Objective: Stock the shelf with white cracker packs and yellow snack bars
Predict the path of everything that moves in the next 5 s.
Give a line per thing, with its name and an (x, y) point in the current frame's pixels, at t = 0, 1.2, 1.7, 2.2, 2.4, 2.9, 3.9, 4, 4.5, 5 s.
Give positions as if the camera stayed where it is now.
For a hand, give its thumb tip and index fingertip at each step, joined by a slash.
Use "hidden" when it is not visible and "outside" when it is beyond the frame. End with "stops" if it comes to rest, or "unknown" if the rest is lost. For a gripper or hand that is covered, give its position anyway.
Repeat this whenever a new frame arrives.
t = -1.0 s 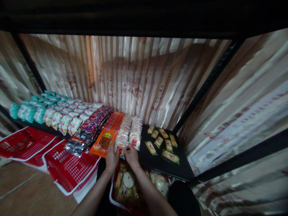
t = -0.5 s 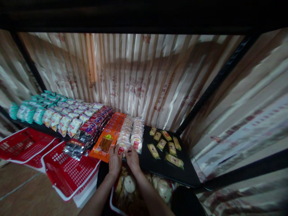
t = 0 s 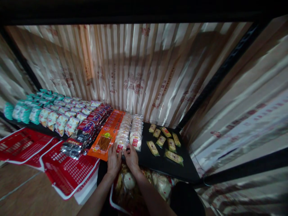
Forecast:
white cracker pack with red label: (129, 181) (132, 181) (132, 183) (134, 180) (136, 176) (135, 172) (139, 154) (138, 153) (135, 147) (136, 146)
left hand: (120, 150)/(117, 144) (131, 193)/(131, 178) (129, 185)/(131, 177) (136, 178)/(134, 174) (137, 176)/(134, 170) (136, 175)/(134, 169) (135, 166)/(137, 155) (134, 165)/(138, 154) (132, 165)/(136, 152) (132, 163)/(135, 152)
right hand: (125, 150)/(125, 146) (135, 189)/(131, 177) unknown

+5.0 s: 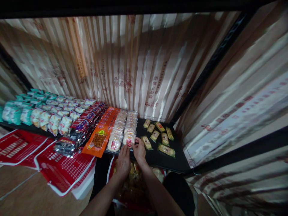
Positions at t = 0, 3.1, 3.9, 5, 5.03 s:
white cracker pack with red label: hidden (133, 171) (131, 150) (128, 146) (128, 146)
left hand: (126, 158)/(129, 147) (128, 171)/(127, 171) (126, 157)/(126, 150) (125, 162)/(126, 152) (125, 162)/(126, 152)
right hand: (133, 143)/(135, 139) (135, 174)/(135, 169) (134, 153)/(133, 151) (131, 150)/(131, 146) (131, 150)/(131, 146)

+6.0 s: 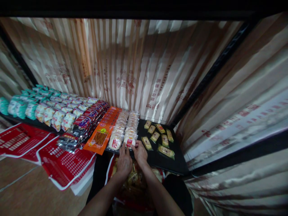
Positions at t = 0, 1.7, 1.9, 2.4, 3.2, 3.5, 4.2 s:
white cracker pack with red label: hidden (143, 183) (138, 178) (132, 174) (130, 172) (131, 163) (129, 146)
left hand: (128, 158)/(128, 147) (142, 190)/(143, 183) (137, 181)/(138, 177) (128, 174)/(126, 173) (124, 178)/(126, 173) (124, 164)/(126, 159) (126, 161)/(128, 150)
right hand: (133, 146)/(135, 143) (149, 179)/(145, 179) (145, 174)/(141, 174) (139, 176)/(136, 177) (135, 174)/(136, 171) (135, 166)/(137, 166) (132, 149)/(134, 149)

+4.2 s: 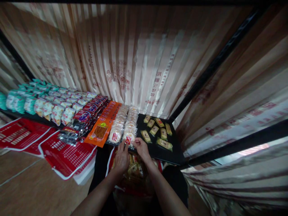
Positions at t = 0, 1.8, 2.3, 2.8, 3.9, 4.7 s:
white cracker pack with red label: hidden hidden (138, 172) (132, 165) (127, 168) (116, 153)
right hand: (132, 141)/(133, 142) (151, 178)/(148, 178) (144, 175)/(141, 172) (137, 172)/(134, 171) (129, 170)/(127, 164) (120, 154)/(120, 154)

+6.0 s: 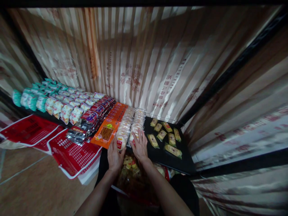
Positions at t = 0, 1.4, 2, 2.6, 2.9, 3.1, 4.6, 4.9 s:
white cracker pack with red label: (120, 142) (122, 138) (122, 136) stops
left hand: (123, 147)/(116, 137) (124, 142)/(119, 133) (125, 141)/(121, 131) (126, 139)/(122, 131) (126, 139)/(121, 131) (126, 139)/(121, 131) (126, 141)/(124, 132) (130, 158)/(132, 152)
right hand: (132, 141)/(132, 133) (132, 141)/(133, 133) (132, 141)/(133, 134) (132, 141)/(133, 133) (132, 141)/(133, 133) (132, 141)/(133, 133) (133, 141)/(135, 132) (135, 153)/(134, 144)

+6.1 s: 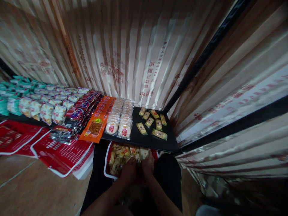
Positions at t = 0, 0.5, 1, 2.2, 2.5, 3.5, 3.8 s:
white cracker pack with red label: (143, 156) (135, 158) (130, 157) (121, 156) (118, 147) (111, 136) (110, 130)
left hand: (134, 167)/(137, 162) (132, 164)/(133, 159) unknown
right hand: (145, 158)/(149, 151) (137, 161)/(139, 151) (133, 156)/(136, 147) (121, 155)/(120, 152) (120, 146)/(121, 144) (118, 136)/(118, 131) (122, 131)/(122, 123)

